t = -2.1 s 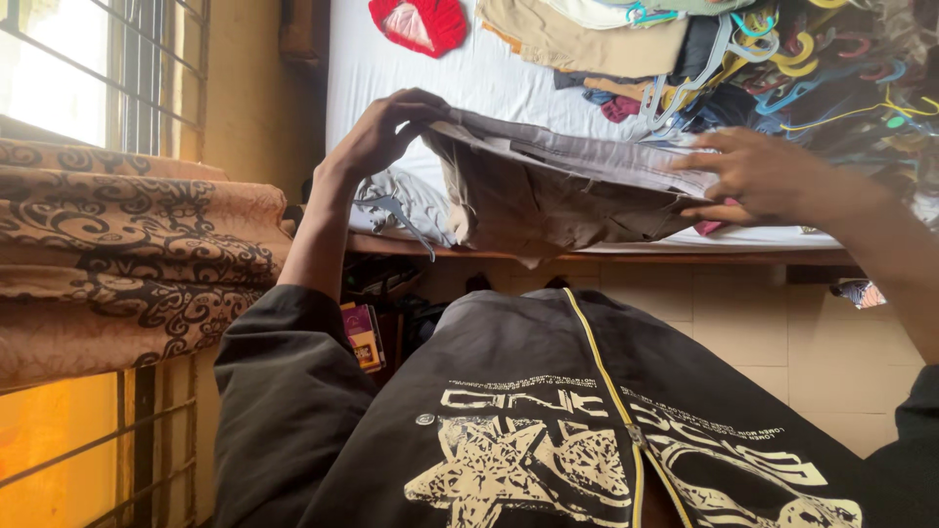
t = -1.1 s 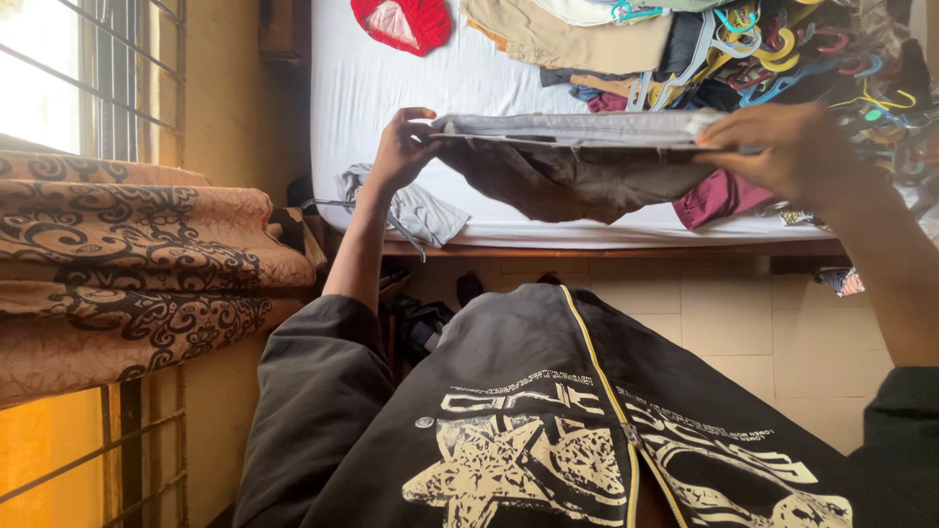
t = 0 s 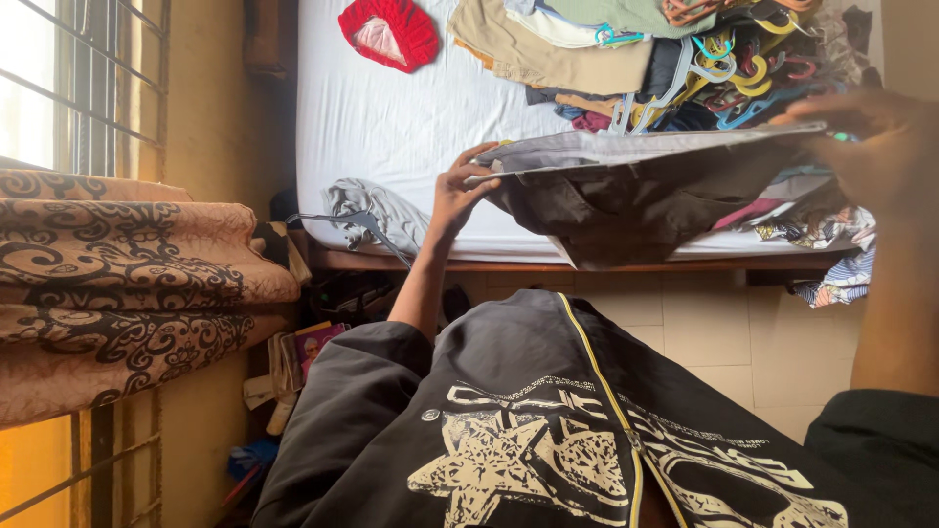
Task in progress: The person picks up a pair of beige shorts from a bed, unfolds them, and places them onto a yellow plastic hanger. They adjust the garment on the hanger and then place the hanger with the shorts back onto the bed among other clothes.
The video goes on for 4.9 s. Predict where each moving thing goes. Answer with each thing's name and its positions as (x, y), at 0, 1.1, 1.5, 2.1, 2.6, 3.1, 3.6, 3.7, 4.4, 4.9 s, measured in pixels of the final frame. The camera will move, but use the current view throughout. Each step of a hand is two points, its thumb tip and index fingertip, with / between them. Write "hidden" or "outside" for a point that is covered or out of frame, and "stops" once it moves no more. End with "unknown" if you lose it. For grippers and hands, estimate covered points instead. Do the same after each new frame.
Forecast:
beige cargo shorts: (638, 191) (487, 158) (463, 142) (468, 154) (463, 165) (465, 170) (467, 176) stops
left hand: (497, 182)/(496, 178) (381, 91)/(373, 87) (439, 212)/(425, 192) (439, 199)/(434, 195) (435, 233)/(426, 212) (414, 243)/(411, 249) (442, 242)/(436, 249) (442, 237)/(442, 248) (426, 231)/(426, 244) (435, 235)/(425, 237)
right hand: (798, 133)/(801, 108) (602, 59)/(610, 54) (530, 197)/(537, 182) (495, 230)/(511, 214) (504, 233)/(521, 224) (512, 235)/(530, 227) (507, 240)/(529, 232) (512, 236)/(526, 236) (516, 236)/(518, 243) (517, 248)/(524, 253)

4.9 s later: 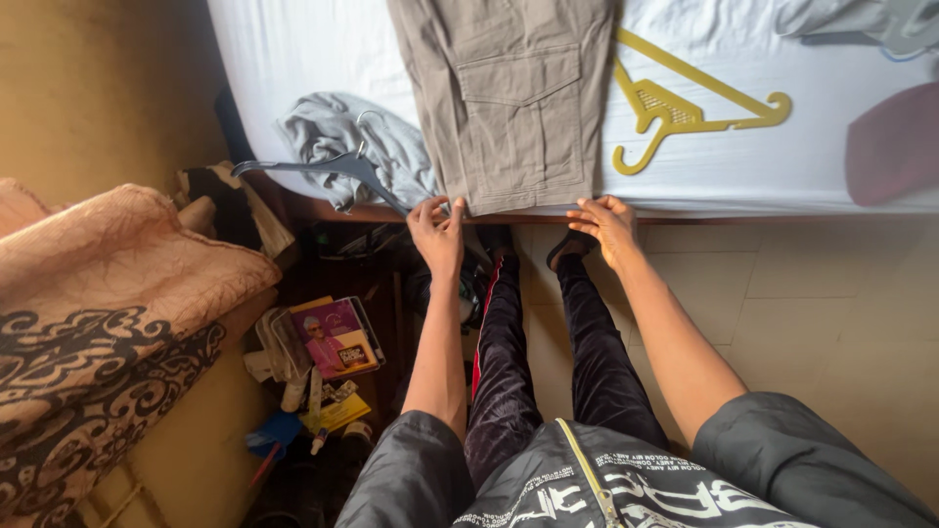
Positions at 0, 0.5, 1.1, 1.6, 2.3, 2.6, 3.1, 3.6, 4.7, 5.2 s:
beige cargo shorts: (508, 85) (499, 74) (512, 40) (771, 190) (859, 310) (907, 316) outside outside outside outside
yellow plastic hanger: (675, 100) (675, 100) (675, 100) (675, 100) (646, 50) outside (931, 4) hidden hidden outside
left hand: (461, 200)/(445, 198) (451, 197)/(446, 201) (415, 160)/(412, 135) (490, 180)/(502, 142) (625, 93)/(589, 126) (627, 53)/(611, 62) outside unknown
right hand: (583, 200)/(592, 204) (578, 184)/(581, 192) (626, 157)/(628, 125) (917, 233)/(931, 199) outside outside outside outside outside outside

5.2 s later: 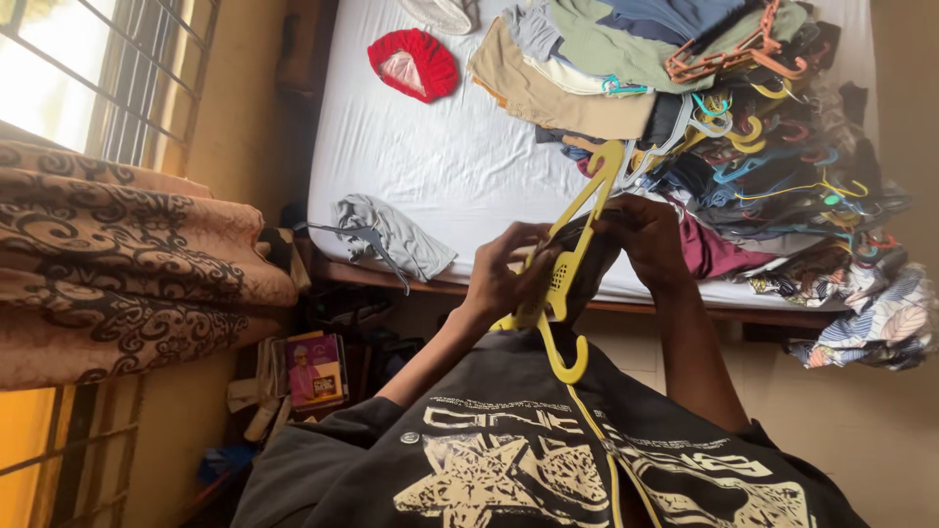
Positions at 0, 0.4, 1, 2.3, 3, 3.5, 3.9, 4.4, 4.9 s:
beige cargo shorts: (590, 261) (571, 242) (567, 214) (536, 221) (515, 250) (488, 212) (497, 248) stops
yellow plastic hanger: (562, 267) (563, 278) (554, 257) (552, 254) (545, 252) (534, 257) (529, 251) (530, 264) (524, 274)
left hand: (555, 251)/(544, 229) (553, 251)/(547, 234) (551, 227)/(541, 214) (547, 168)/(540, 153) (549, 159)/(544, 144) (480, 135)/(472, 124) (512, 185)/(513, 170) (511, 181)/(502, 169) (509, 183)/(500, 174)
right hand: (596, 226)/(596, 212) (597, 221)/(597, 205) (574, 257)/(571, 281) (569, 243)/(580, 265) (557, 235)/(573, 257) (557, 238)/(576, 261) (546, 236)/(558, 258) (536, 225)/(553, 212) (537, 219)/(534, 212)

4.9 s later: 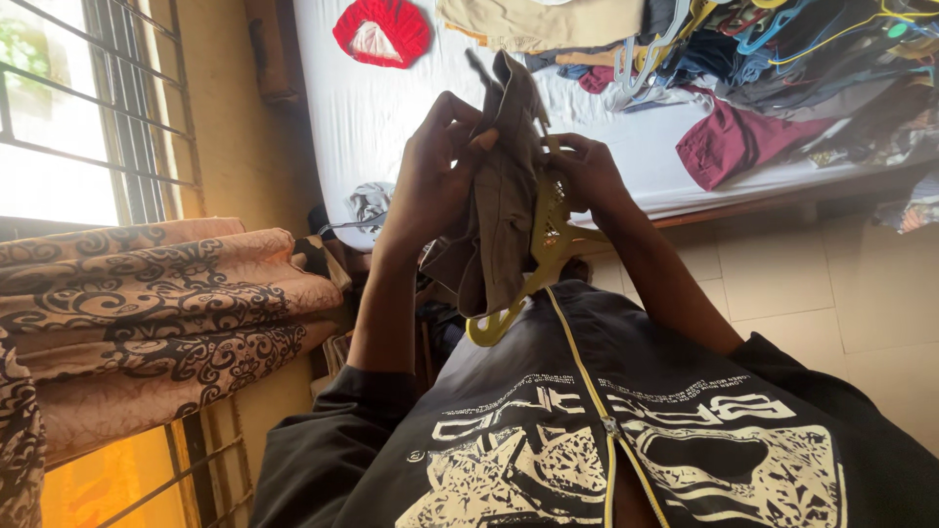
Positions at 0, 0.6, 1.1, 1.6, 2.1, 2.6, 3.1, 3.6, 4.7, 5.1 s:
beige cargo shorts: (499, 198) (488, 190) (476, 187) (477, 187) (479, 181) (481, 190) (488, 175) (476, 186) (579, 147) (568, 150)
yellow plastic hanger: (547, 217) (547, 215) (532, 218) (530, 213) (538, 207) (531, 208) (539, 201) (541, 202) (610, 141) (596, 105)
left hand: (493, 134)/(481, 127) (471, 134)/(462, 128) (456, 126)/(446, 119) (457, 128)/(448, 120) (447, 120)/(436, 115) (475, 111)/(464, 105) (466, 107)/(452, 100) (462, 82)/(449, 70) (573, 221)/(547, 175) (507, 128)/(511, 116)
right hand: (545, 157)/(541, 150) (550, 158)/(543, 167) (534, 208)/(536, 203) (548, 161)/(538, 177) (557, 159)/(542, 159) (537, 175)/(530, 162) (547, 157)/(545, 153) (544, 169)/(547, 151) (596, 120)/(630, 115) (611, 99)/(630, 86)

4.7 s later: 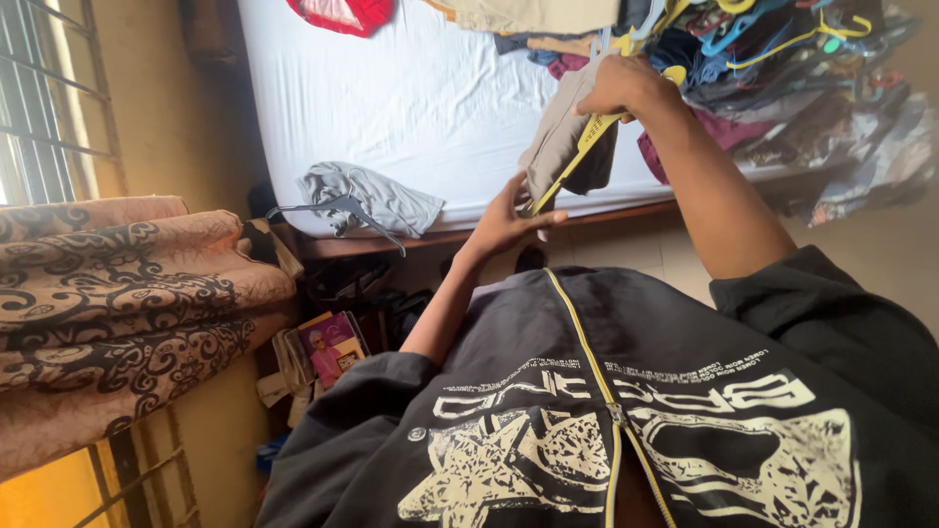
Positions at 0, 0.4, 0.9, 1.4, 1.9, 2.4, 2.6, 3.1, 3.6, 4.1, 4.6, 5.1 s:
beige cargo shorts: (562, 139) (552, 143) (552, 155) (536, 150) (555, 159) (556, 157) (548, 158) (532, 99) (599, 94) (579, 106) (531, 50) (538, 63)
yellow plastic hanger: (591, 135) (581, 96) (599, 93) (597, 103) (599, 115) (597, 122) (591, 126) (591, 73) (638, 51) (605, 15) outside outside
left hand: (555, 218)/(528, 168) (489, 115)/(494, 102) (500, 110)/(480, 139) (469, 120)/(458, 139) (515, 70)/(506, 76) (530, 54)/(526, 60) (526, 53)/(515, 59) (583, 177)/(549, 122) (588, 137)/(567, 87) (584, 24)/(579, 2) outside outside
right hand: (579, 112)/(613, 109) (597, 91)/(615, 78) (607, 79)/(605, 69) (617, 83)/(613, 77) (614, 93)/(610, 92) (620, 107)/(619, 104) (616, 101)/(612, 99) (615, 32)/(617, 20) outside outside (644, 17)/outside (625, 41)/(637, 56)

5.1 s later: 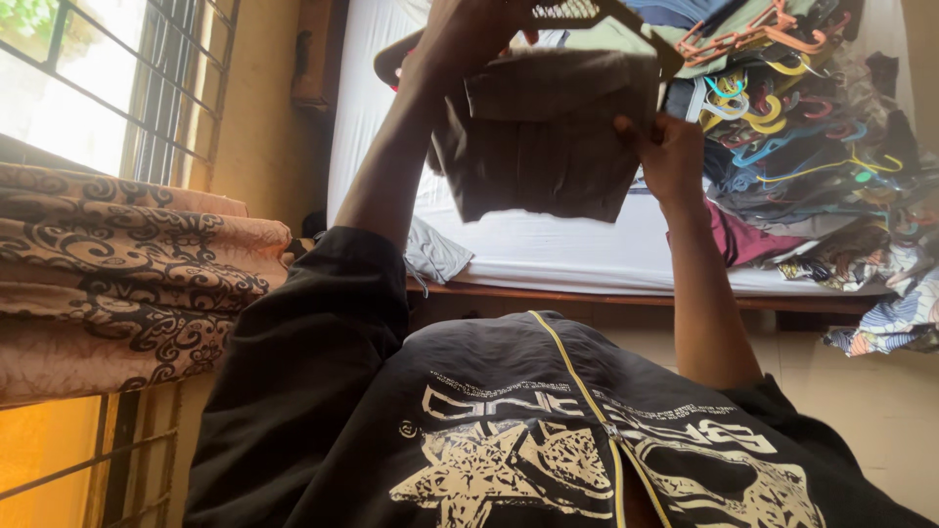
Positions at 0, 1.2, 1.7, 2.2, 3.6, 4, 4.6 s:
beige cargo shorts: (543, 129) (517, 89) (526, 94) (535, 100) (557, 188) (591, 217) (779, 275)
yellow plastic hanger: (558, 15) (472, 75) (506, 43) outside (577, 119) (621, 176) (886, 279)
left hand: (533, 15)/(532, 23) outside unknown
right hand: (619, 125)/(631, 140) (612, 158)/(605, 125) (519, 217)/(517, 195) (603, 107)/(617, 93) (630, 203)/(633, 202) (637, 208)/(652, 194) (888, 282)/(870, 278)

